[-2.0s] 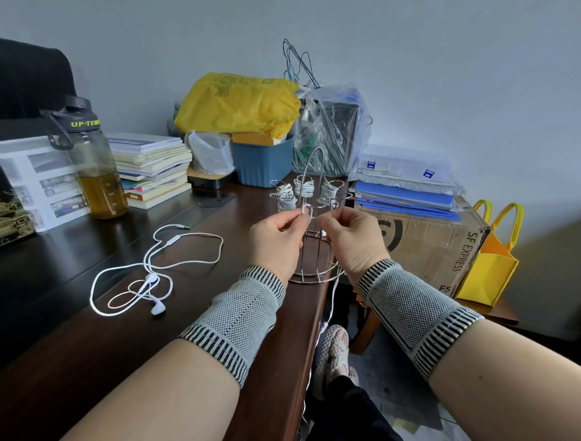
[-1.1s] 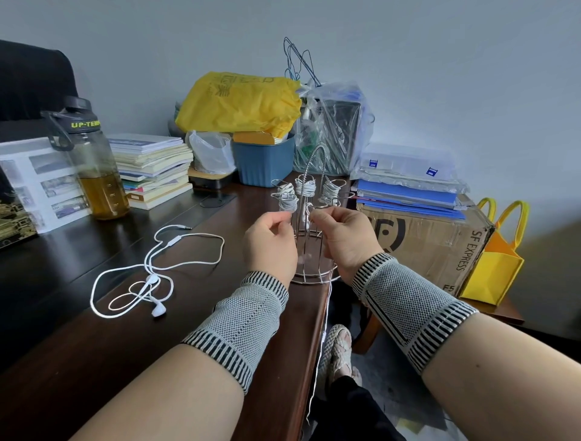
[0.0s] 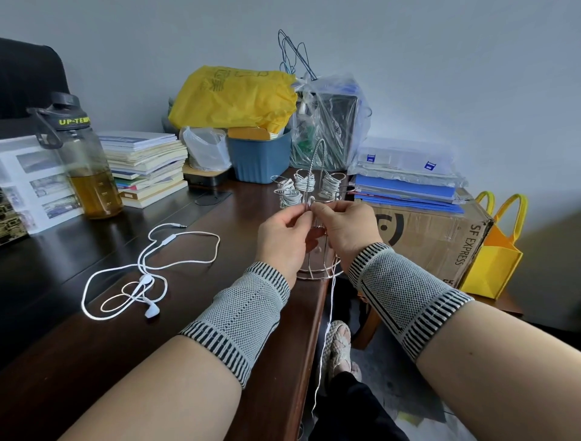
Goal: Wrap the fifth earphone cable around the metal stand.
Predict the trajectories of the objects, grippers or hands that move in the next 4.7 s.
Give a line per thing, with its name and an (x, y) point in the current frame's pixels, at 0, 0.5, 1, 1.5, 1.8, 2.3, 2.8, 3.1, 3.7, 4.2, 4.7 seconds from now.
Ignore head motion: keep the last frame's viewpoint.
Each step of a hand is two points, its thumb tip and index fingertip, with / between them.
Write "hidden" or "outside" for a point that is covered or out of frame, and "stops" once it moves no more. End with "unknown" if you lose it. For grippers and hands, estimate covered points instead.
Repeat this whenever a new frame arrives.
white wired earphones: (311, 204) (317, 203) (321, 206) (321, 208) (323, 208) (327, 208) (329, 203) (322, 245) (325, 203) stops
metal wire stand: (316, 219) (316, 219) (316, 219) (316, 219) (316, 219) (336, 224) (321, 222) (313, 230) (316, 225) stops
left hand: (311, 213)/(315, 205) (319, 214)/(324, 207) (322, 217)/(328, 202) (325, 218)/(313, 208) (323, 221)/(322, 225) (321, 222)/(321, 227) (322, 223)/(325, 231) (319, 229)/(327, 241) (324, 227)/(332, 229) (322, 227)/(325, 233) (322, 225)/(324, 236)
right hand: (311, 201)/(314, 215) (315, 203)/(322, 216) (322, 209)/(322, 215) (321, 212)/(324, 218) (322, 213)/(327, 221) (335, 210)/(348, 218) (332, 186)/(336, 191) (319, 187)/(328, 199) (328, 218)/(320, 222) (342, 211)/(350, 222) (327, 178)/(326, 191)

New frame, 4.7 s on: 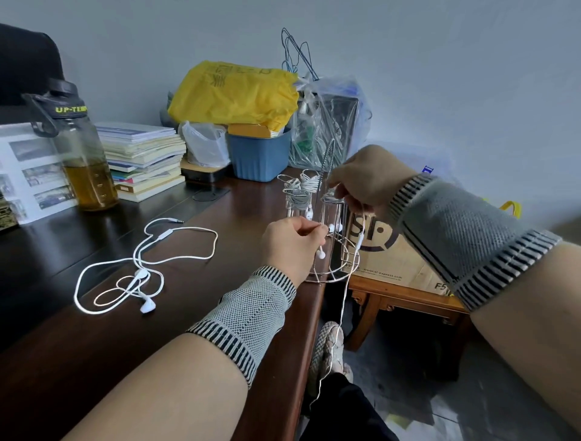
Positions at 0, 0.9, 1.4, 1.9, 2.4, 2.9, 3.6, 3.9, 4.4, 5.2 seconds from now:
white wired earphones: (330, 202) (332, 204) (331, 201) (320, 246) (330, 201) (332, 201) (332, 201) stops
left hand: (323, 224)/(325, 235) (322, 227)/(326, 236) (322, 225)/(325, 235) (320, 225)/(323, 234) (325, 229)/(322, 238) (322, 226)/(326, 234) (321, 226)/(324, 234) (321, 226)/(322, 235) (321, 225)/(319, 235) (312, 199)/(314, 205)
right hand: (330, 176)/(329, 190) (352, 223)/(354, 237) (369, 173)/(376, 193) (327, 179)/(322, 189) (319, 232)/(319, 230) (354, 198)/(352, 208) (341, 202)/(349, 205) (336, 206)/(340, 209) (334, 215)/(336, 220) (336, 214)/(328, 214)

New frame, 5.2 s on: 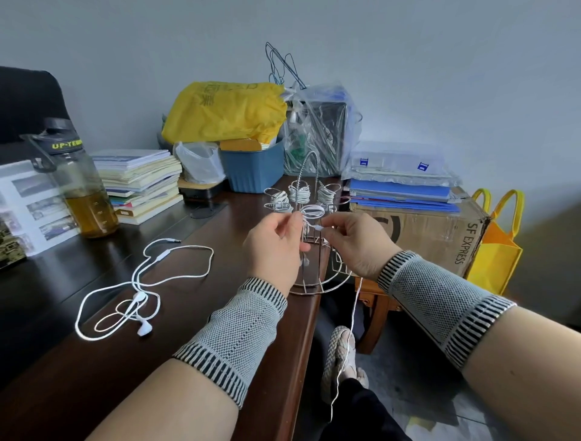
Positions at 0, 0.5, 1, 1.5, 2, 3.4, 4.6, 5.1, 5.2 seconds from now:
white wired earphones: (313, 214) (319, 217) (317, 218) (315, 219) (318, 222) (320, 232) stops
left hand: (296, 211)/(299, 217) (302, 211)/(308, 226) (303, 218)/(312, 223) (304, 220)/(308, 207) (310, 226)/(311, 212) (312, 233)/(311, 226) (319, 230)/(315, 235) (316, 236)/(315, 233) (315, 235)/(314, 232)
right hand: (322, 223)/(316, 224) (328, 221)/(323, 204) (324, 217)/(317, 205) (323, 220)/(317, 211) (326, 223)/(321, 215) (331, 237)/(333, 237) (329, 215)/(324, 209) (325, 228)/(335, 224) (331, 223)/(335, 224)

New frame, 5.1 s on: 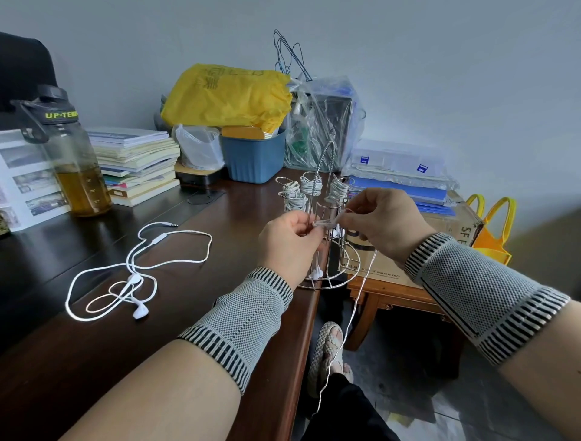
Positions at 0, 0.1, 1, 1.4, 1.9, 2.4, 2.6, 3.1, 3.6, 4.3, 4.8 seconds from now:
left hand: (322, 226)/(322, 224) (321, 226)/(321, 222) (321, 223)/(318, 222) (320, 222)/(321, 224) (320, 221)/(318, 223) (320, 223)/(318, 227) (320, 220)/(319, 224) (319, 223)/(322, 221) (319, 224)/(322, 222) (323, 224)/(323, 222) (320, 212)/(321, 220)
right hand: (333, 218)/(343, 216) (339, 214)/(343, 215) (331, 199)/(337, 200) (334, 199)/(337, 206) (317, 183)/(322, 201) (325, 196)/(310, 198) (332, 206)/(316, 195) (333, 209)/(317, 188) (332, 217)/(329, 208) (348, 218)/(340, 222) (348, 225)/(349, 236)

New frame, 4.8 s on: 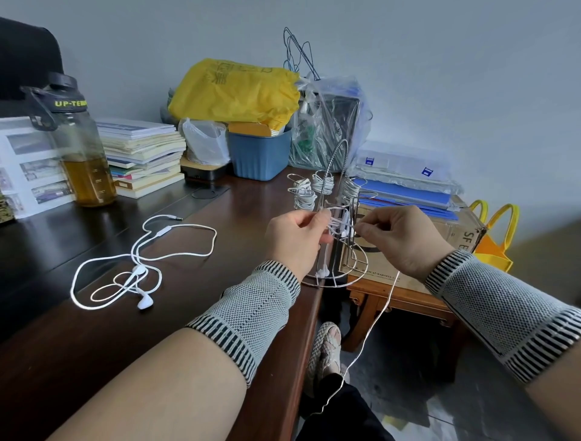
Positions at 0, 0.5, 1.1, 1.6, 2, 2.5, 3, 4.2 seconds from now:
left hand: (327, 210)/(328, 218) (328, 215)/(330, 221) (345, 221)/(329, 228) (342, 218)/(328, 230) (342, 218)/(327, 229) (345, 218)/(326, 229) (343, 218)/(327, 228) (338, 219)/(326, 224)
right hand: (355, 223)/(356, 235) (349, 218)/(349, 227) (367, 215)/(382, 230) (335, 192)/(351, 200) unknown

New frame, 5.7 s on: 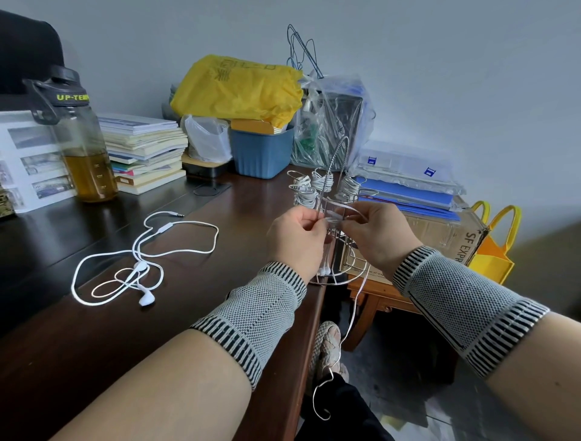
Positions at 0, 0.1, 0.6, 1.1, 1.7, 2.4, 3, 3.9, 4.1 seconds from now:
white wired earphones: (333, 216) (333, 216) (334, 217) (334, 216) (339, 222) (339, 221) (327, 258) (337, 220) (339, 220)
right hand: (336, 220)/(331, 219) (338, 221)/(333, 220) (340, 223)/(334, 219) (344, 214)/(344, 219) (386, 225)/(390, 246) (329, 178)/(338, 188) (338, 236)/(344, 233) (368, 185)/(372, 198) (341, 181)/(344, 194)

